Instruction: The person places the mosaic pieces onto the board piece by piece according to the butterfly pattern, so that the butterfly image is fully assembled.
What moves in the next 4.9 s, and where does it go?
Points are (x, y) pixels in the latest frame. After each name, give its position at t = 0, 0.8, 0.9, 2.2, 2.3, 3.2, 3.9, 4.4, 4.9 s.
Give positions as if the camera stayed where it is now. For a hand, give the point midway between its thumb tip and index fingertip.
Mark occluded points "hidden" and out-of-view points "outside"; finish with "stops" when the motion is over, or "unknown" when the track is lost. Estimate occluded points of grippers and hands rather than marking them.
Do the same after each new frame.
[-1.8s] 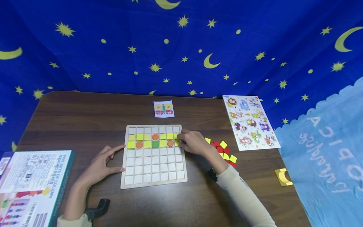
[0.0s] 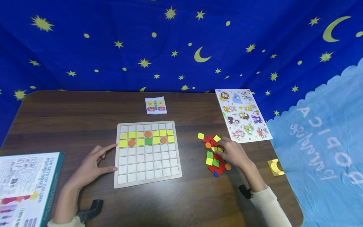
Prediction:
yellow quarter-circle tile: (214, 149) (213, 149) (213, 149) (178, 147) (170, 147) (128, 152) (122, 150) stops
right hand: (214, 150) (212, 150) (212, 150) (177, 148) (170, 148) (130, 155) (122, 152) stops

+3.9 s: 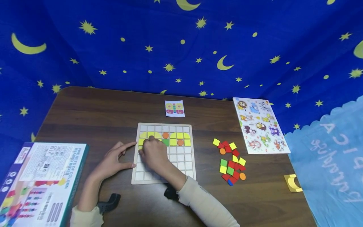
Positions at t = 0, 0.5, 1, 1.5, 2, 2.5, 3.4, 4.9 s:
yellow square tile: (216, 143) (216, 143) (216, 143) (216, 143) (216, 143) (216, 143) (215, 142) (158, 150)
right hand: (141, 150) (141, 149) (141, 150) (142, 151) (153, 148) (194, 143) (216, 145) (159, 154)

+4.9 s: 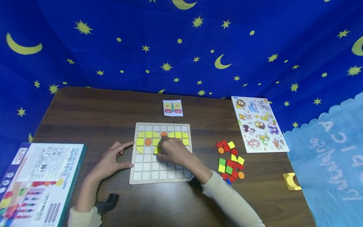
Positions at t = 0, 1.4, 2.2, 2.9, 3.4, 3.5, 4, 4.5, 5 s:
yellow square tile: (157, 150) (148, 149) stops
yellow square tile: (231, 145) (231, 145) (231, 145) (232, 144) (232, 143) (231, 143) (208, 143) (182, 147) (162, 148)
right hand: (158, 153) (166, 149) (224, 146) (232, 149) (232, 149) (231, 148) (208, 147) (181, 148) (164, 151)

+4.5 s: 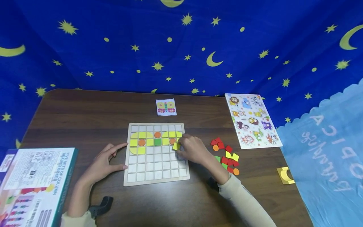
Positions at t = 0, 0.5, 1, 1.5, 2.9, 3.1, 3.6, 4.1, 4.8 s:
yellow square tile: (176, 146) (157, 148) (149, 150) stops
green square tile: (218, 159) (218, 159) (218, 159) (218, 159) (217, 158) (217, 159) (217, 158) (204, 155) (176, 150)
right hand: (176, 148) (159, 152) (154, 153) (153, 151) (215, 159) (216, 159) (215, 159) (204, 157) (175, 150)

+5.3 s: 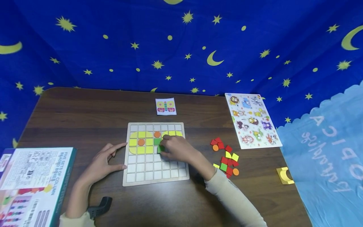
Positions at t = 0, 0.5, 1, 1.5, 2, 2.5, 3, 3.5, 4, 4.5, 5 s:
yellow square tile: (216, 166) (216, 166) (216, 166) (216, 167) (217, 167) (210, 162) (192, 154) (174, 149) (166, 149) stops
right hand: (160, 151) (156, 150) (172, 152) (207, 161) (215, 169) (209, 163) (190, 155) (172, 150) (165, 151) (167, 150) (205, 152)

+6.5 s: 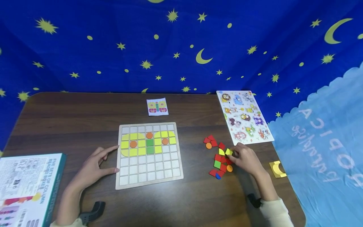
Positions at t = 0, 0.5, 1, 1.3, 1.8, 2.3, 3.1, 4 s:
yellow square tile: (229, 152) (206, 149) (183, 147) (173, 147) (165, 149) stops
right hand: (228, 155) (205, 151) (183, 149) (172, 148) (165, 149) (164, 150) (216, 153) (221, 154)

